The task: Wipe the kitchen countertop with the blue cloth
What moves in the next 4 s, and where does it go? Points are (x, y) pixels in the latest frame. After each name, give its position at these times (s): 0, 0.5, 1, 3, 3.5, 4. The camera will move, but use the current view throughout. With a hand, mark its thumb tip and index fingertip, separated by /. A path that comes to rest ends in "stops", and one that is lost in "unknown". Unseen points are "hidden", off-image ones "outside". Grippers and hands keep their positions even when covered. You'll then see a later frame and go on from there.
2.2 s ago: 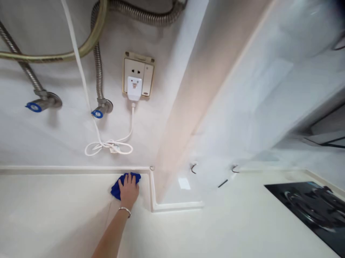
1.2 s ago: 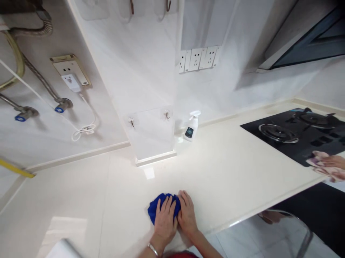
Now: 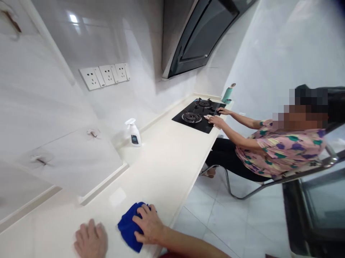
blue cloth: (134, 225) (187, 170) (152, 195) (160, 195) (137, 161) (128, 153)
right hand: (134, 238)/(133, 221) (190, 172)/(191, 170) (151, 201)/(150, 190) (164, 202)/(154, 191) (135, 165)/(134, 158) (125, 157)/(124, 153)

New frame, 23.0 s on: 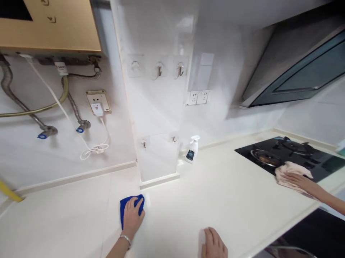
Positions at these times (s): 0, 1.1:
blue cloth: (131, 209) (167, 237)
left hand: (139, 209)/(142, 199) (172, 255)/(181, 236)

